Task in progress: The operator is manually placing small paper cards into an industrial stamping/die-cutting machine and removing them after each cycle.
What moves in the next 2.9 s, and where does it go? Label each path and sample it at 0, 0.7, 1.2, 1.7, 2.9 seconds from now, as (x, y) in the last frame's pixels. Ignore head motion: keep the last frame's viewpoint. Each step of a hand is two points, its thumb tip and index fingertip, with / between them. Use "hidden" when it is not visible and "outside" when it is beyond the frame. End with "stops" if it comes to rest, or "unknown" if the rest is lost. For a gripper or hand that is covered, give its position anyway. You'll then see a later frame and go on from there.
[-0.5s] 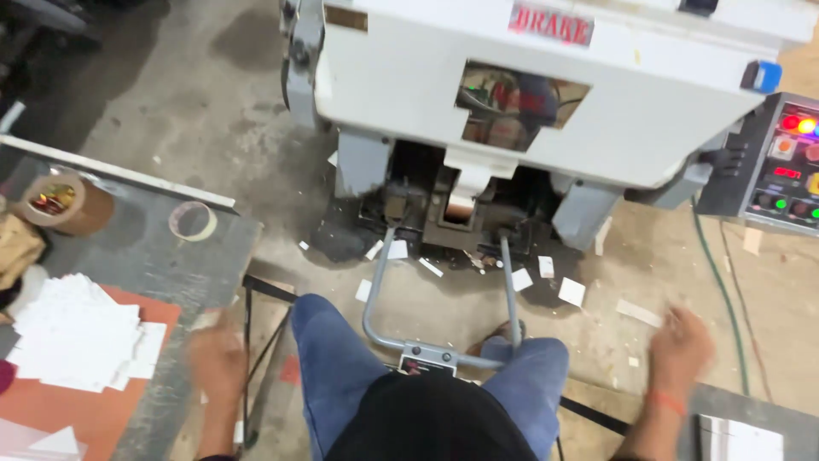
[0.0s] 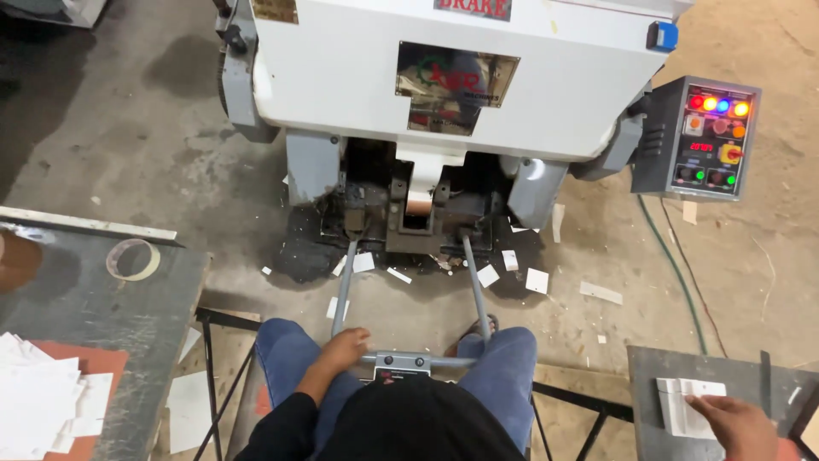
white paper card: hidden (426, 167) (367, 317) (18, 407) hidden
white paper card: (703, 406) (659, 268) (418, 221) hidden hidden
white paper card: hidden (703, 405) (703, 405) hidden (700, 386)
left hand: (370, 345)/(370, 333) (418, 246)/(425, 240) (357, 346)/(367, 324) (44, 437)/(32, 420) (442, 448)/outside
right hand: (692, 396)/(706, 398) (670, 312)/(667, 290) (429, 244)/(415, 228) (414, 95)/(422, 74) (691, 384)/(696, 379)

